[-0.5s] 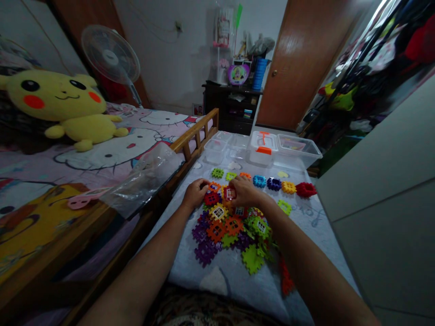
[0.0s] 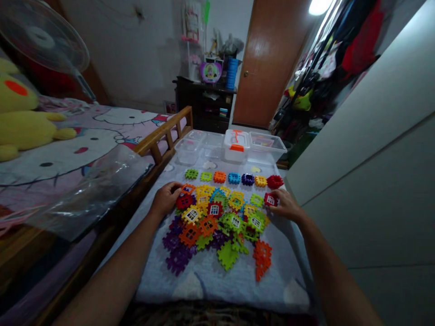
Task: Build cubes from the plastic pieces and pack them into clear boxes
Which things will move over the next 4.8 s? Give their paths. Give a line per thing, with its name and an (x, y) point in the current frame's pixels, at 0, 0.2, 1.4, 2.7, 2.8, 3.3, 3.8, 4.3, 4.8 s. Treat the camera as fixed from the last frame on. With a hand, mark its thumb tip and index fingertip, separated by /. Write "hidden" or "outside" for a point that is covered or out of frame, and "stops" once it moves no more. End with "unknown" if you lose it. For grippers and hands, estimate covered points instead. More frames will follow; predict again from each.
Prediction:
red tile with white window: (271, 200) (269, 203) (281, 181) stops
right hand: (270, 206)/(269, 197) (270, 209)/(269, 200) (280, 189)/(279, 179) (279, 186)/(275, 176) (279, 186)/(275, 177) (279, 184)/(277, 169) (267, 205)/(263, 202) (247, 205)/(245, 201) (251, 208)/(246, 207)

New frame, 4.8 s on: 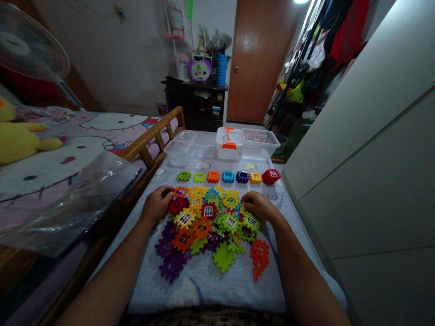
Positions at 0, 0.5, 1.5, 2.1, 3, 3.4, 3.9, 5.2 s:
yellow square tile: (247, 205) (255, 193) (263, 195) (260, 195) (266, 196) hidden hidden (265, 197)
right hand: (246, 206)/(241, 205) (251, 193)/(253, 193) (262, 201)/(260, 189) (259, 202)/(253, 194) (240, 200)/(241, 200) (252, 196)/(251, 195) (248, 204)/(246, 193) (263, 202)/(265, 193)

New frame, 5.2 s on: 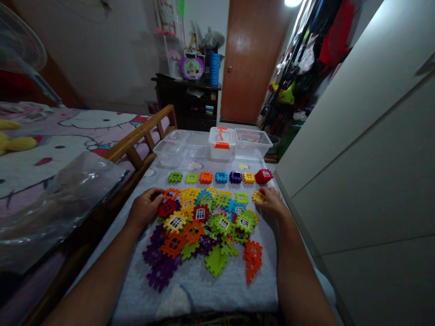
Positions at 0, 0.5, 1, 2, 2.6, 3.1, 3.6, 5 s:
yellow square tile: (258, 197) (258, 195) (258, 196) (249, 176) stops
green tile with white window: (245, 223) (245, 223) (245, 223) (245, 223) (245, 223) (245, 223) (245, 223) (248, 195)
right hand: (257, 202)/(259, 193) (256, 201)/(260, 191) (257, 201)/(260, 195) (250, 186)/(248, 172) (250, 182)/(246, 171) (249, 204)/(243, 194) (254, 203)/(250, 193) (249, 202)/(247, 190)

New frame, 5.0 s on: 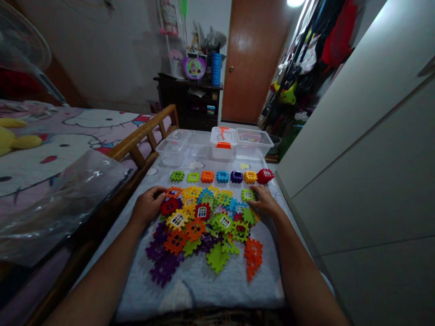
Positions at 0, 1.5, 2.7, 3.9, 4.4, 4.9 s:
green tile with white window: (249, 195) (212, 204) (194, 175) stops
left hand: (166, 194)/(167, 193) (209, 214)/(213, 197) (188, 181)/(193, 173) (189, 184)/(195, 173) (169, 188)/(177, 182) unknown
right hand: (250, 201)/(248, 189) (215, 213)/(212, 201) (250, 195)/(249, 190) stops

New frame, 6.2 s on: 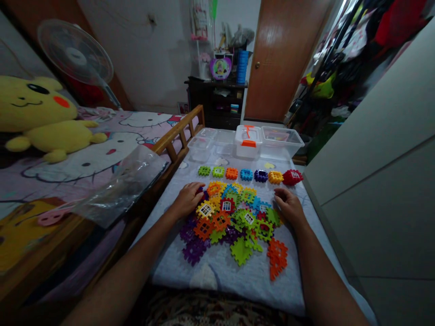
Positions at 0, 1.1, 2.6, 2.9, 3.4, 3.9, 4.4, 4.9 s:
orange square tile: (221, 221) (221, 221) (213, 205) (214, 206) (214, 207) (222, 189) stops
left hand: (203, 192)/(206, 187) (224, 217)/(224, 203) (215, 217)/(216, 199) (213, 214)/(217, 198) (212, 219)/(215, 202) (225, 197)/(224, 184) (225, 198)/(224, 187) (226, 195)/(226, 181)

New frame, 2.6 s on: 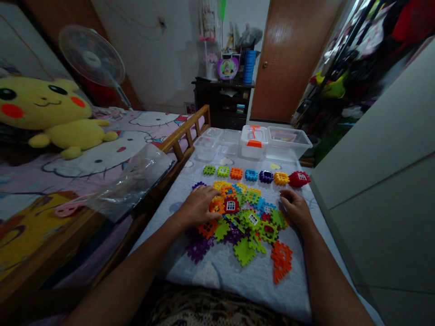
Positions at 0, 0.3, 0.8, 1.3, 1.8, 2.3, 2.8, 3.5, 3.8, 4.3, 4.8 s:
orange square tile: (217, 205) (218, 205) (218, 207) (227, 189) (229, 191) (229, 189) (236, 171) stops
left hand: (219, 216)/(221, 198) (217, 214)/(221, 197) (216, 218)/(219, 201) (229, 197)/(228, 184) (230, 198)/(228, 187) (230, 195)/(231, 181) (235, 177)/(238, 167) (236, 179)/(239, 169) (235, 177)/(240, 164) (210, 187)/(210, 182) (231, 190)/(241, 187)

